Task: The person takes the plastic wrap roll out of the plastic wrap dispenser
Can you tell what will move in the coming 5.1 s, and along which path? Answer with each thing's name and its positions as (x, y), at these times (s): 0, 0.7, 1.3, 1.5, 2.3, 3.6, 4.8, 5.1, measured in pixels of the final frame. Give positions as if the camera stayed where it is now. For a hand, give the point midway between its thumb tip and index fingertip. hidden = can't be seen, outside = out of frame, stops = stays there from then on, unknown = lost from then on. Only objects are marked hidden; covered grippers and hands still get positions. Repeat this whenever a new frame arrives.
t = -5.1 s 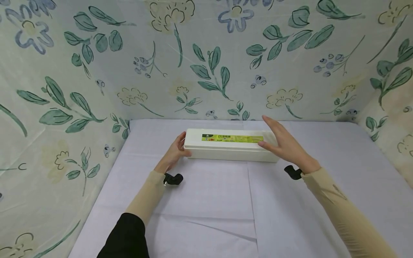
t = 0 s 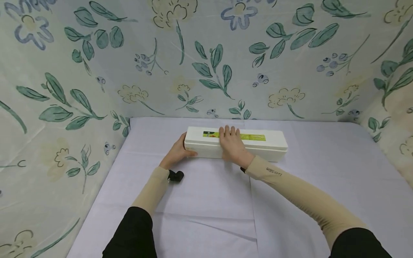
white dispenser lid with green-yellow label: (236, 138) (236, 137) (236, 138) (235, 138) (236, 138) (238, 134) (248, 132) (251, 132)
right hand: (225, 140) (226, 136) (228, 139) (227, 139) (226, 140) (229, 136) (238, 135) (242, 135)

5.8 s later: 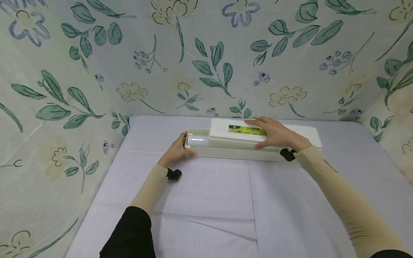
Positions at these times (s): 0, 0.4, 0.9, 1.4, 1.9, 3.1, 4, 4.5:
white dispenser lid with green-yellow label: (264, 133) (270, 133) (275, 135) (283, 136) (289, 137) (300, 140) (310, 143) (316, 144)
right hand: (253, 135) (259, 136) (264, 137) (271, 137) (277, 138) (287, 140) (296, 141) (302, 142)

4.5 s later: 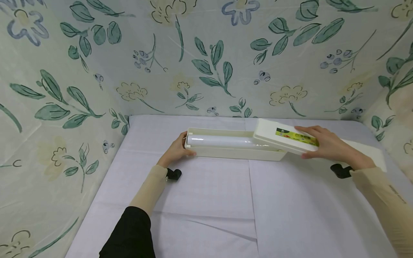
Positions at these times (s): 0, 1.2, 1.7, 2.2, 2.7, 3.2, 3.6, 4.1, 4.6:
white dispenser lid with green-yellow label: (316, 143) (332, 149) (338, 151) (344, 154) (349, 156) (354, 159) (356, 162) (357, 165) (356, 170)
right hand: (302, 141) (317, 146) (323, 147) (329, 148) (335, 151) (341, 152) (342, 155) (345, 160) (344, 165)

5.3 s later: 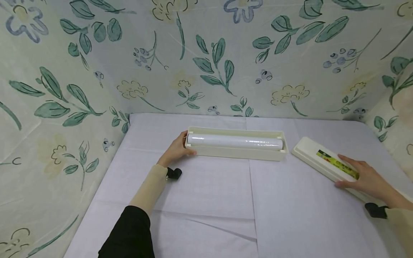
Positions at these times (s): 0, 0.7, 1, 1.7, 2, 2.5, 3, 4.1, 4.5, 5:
right hand: (343, 169) (342, 167) (341, 162) (329, 149) (318, 144) (306, 139) (295, 137) (279, 137) (274, 136) (269, 136)

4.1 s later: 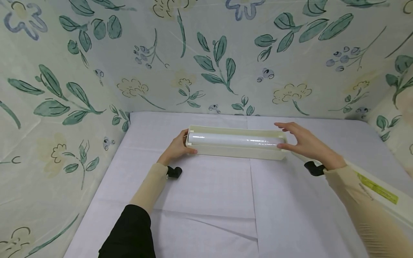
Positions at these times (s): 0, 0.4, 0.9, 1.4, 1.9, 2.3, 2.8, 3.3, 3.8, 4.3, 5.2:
right hand: (280, 136) (276, 135) (271, 136) (266, 135) (259, 135) (254, 135) (248, 136) (242, 138) (235, 138) (230, 139) (228, 140)

